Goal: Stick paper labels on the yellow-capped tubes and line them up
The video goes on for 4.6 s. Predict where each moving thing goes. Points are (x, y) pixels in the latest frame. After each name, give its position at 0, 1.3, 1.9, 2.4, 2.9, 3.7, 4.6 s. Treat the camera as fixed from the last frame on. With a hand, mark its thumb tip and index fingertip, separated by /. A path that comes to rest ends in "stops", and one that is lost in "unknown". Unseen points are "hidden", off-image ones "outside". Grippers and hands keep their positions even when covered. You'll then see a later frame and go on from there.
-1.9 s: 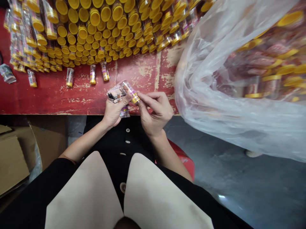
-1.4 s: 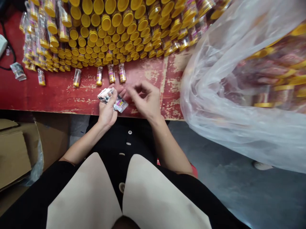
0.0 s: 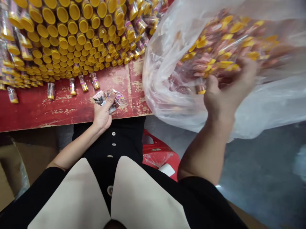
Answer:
stack of printed labels: (104, 99) (107, 104) (101, 104) (94, 102) (90, 103) (104, 99) (97, 102)
yellow-capped tube: hidden (121, 107) (114, 103) (108, 98) (100, 79) stops
left hand: (116, 92)/(110, 94) (123, 109)/(117, 104) (116, 106)/(111, 102) (105, 97)/(102, 96) (100, 96)/(97, 96) (114, 91)/(108, 92) (108, 94)/(102, 93)
right hand: (208, 79)/(223, 62) (124, 119)/(123, 106) (121, 109)/(119, 105) (115, 100)/(113, 97) (103, 102)/(107, 105) unknown

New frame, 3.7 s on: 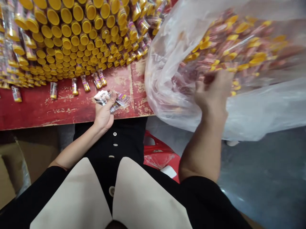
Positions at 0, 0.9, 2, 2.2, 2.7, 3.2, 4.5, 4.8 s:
stack of printed labels: (105, 99) (99, 101) (102, 101) (102, 101) (104, 101) (109, 104) (108, 98) (103, 98)
yellow-capped tube: hidden (133, 101) (136, 109) (132, 111) (126, 109) (122, 103) (107, 78) (107, 78)
left hand: (116, 91)/(110, 91) (110, 94)/(104, 92) (111, 94)/(108, 94) (115, 96)/(109, 93) (119, 97)/(114, 95) (125, 106)/(119, 101) (123, 95)/(115, 95) (116, 93)/(110, 95)

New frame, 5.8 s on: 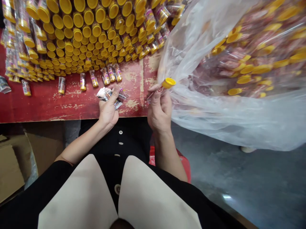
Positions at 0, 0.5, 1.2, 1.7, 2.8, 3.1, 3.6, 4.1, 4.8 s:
stack of printed labels: (107, 95) (114, 100) (117, 98) (123, 100) (116, 102) (57, 99) (61, 95) (81, 93) (56, 103)
yellow-capped tube: (62, 85) (62, 85) (62, 85) (62, 85) (62, 85) (59, 87) (60, 88) (71, 85) (50, 95)
yellow-capped tube: (83, 81) (83, 81) (83, 81) (83, 81) (83, 81) (83, 81) (83, 81) (81, 87) (57, 95)
yellow-capped tube: (94, 78) (94, 78) (94, 78) (94, 78) (94, 78) (94, 78) (94, 78) (87, 85) (61, 94)
yellow-capped tube: (105, 76) (105, 76) (105, 76) (105, 76) (105, 76) (105, 76) (97, 80) (93, 86) (67, 96)
yellow-capped tube: (111, 74) (111, 74) (111, 74) (111, 74) (111, 74) (111, 74) (104, 78) (99, 83) (68, 89)
yellow-capped tube: (117, 73) (117, 73) (117, 73) (117, 73) (117, 73) (117, 73) (109, 77) (105, 81) (77, 89)
yellow-capped tube: (160, 89) (151, 99) (138, 104) (138, 101) (135, 91) (126, 74) (117, 74) hidden hidden
left hand: (119, 84)/(114, 89) (128, 92)/(122, 96) (135, 94)/(129, 95) (141, 103)/(135, 102) (131, 102)/(126, 98) (68, 92)/(61, 90) (70, 89)/(64, 86) (91, 90)/(81, 81) (66, 104)/(60, 92)
right hand: (154, 95)/(146, 90) (144, 106)/(157, 92) (145, 114)/(147, 99) (145, 107)/(145, 100) (141, 95)/(143, 93) (128, 80)/(129, 75) (99, 83)/(111, 71) (96, 85)/(108, 69) (68, 100)/(71, 88)

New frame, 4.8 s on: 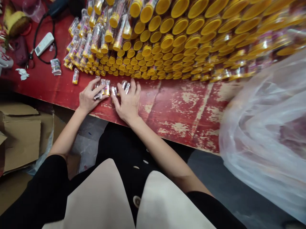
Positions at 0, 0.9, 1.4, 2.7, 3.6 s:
stack of printed labels: (99, 95) (82, 96) (82, 94) (74, 94) (72, 90)
yellow-capped tube: (97, 86) (79, 81) (80, 80) (80, 81) (75, 79)
yellow-capped tube: (102, 87) (85, 83) (85, 82) (85, 82) (78, 81)
yellow-capped tube: (107, 88) (89, 84) (90, 83) (90, 83) (84, 81)
yellow-capped tube: (114, 92) (95, 88) (95, 84) (95, 84) (89, 82)
yellow-capped tube: (122, 87) (99, 84) (97, 85) (97, 85) (91, 83)
yellow-capped tube: (127, 88) (107, 86) (109, 86) (105, 86) (97, 84)
yellow-capped tube: hidden hidden (113, 88) (112, 84) (104, 84)
left hand: (108, 99)/(105, 85) (91, 99)/(84, 83) (91, 96)/(84, 84) (85, 94)/(74, 82) (80, 88)/(72, 79)
right hand: (113, 96)/(119, 84) (97, 95)/(114, 74) (111, 94)/(117, 79) (104, 98)/(114, 77) (94, 104)/(99, 86)

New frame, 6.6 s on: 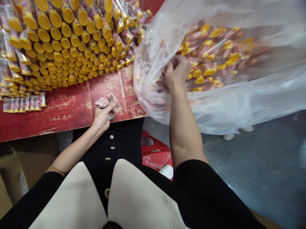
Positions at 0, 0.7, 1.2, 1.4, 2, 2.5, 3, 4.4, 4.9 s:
stack of printed labels: (104, 103) (102, 104) (97, 103) (97, 103) (101, 109) (97, 107) (94, 107) (99, 111) (90, 111)
yellow-capped tube: hidden (125, 96) (123, 93) (120, 93) (134, 100) (128, 107) (128, 109) (126, 116) (111, 115)
left hand: (118, 101)/(111, 100) (113, 96)/(111, 100) (107, 96)/(104, 97) (107, 99)/(104, 99) (112, 104)/(109, 104) (109, 105)/(104, 105) (104, 102)/(100, 100) (109, 105)/(107, 108) (104, 109)/(100, 108)
right hand: (172, 64)/(172, 64) (125, 102)/(126, 98) (124, 97)/(125, 93) (117, 97)/(118, 90) (127, 106)/(138, 93) (125, 111)/(128, 99) (124, 114)/(132, 104) (122, 120)/(131, 113) (116, 122)/(113, 113)

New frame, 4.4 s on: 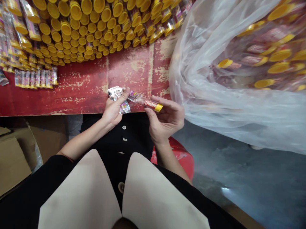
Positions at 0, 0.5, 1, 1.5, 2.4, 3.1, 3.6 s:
stack of printed labels: (116, 95) (106, 93) (84, 98) (62, 110) (124, 79) (116, 87) (104, 89)
yellow-capped tube: (149, 104) (130, 101) (101, 93) (64, 79) stops
yellow-capped tube: hidden hidden hidden hidden hidden (151, 98) (125, 91)
left hand: (130, 88)/(126, 92) (124, 93)/(118, 91) (96, 94)/(93, 93) (68, 102)/(66, 99) (140, 70)/(132, 72) (134, 83)/(127, 81) (124, 86)/(115, 81)
right hand: (146, 110)/(160, 102) (137, 111)/(136, 99) (103, 100)/(97, 94) (66, 90)/(65, 89) (272, 19)/(266, 29) (149, 103)/(152, 84) (132, 101)/(132, 90)

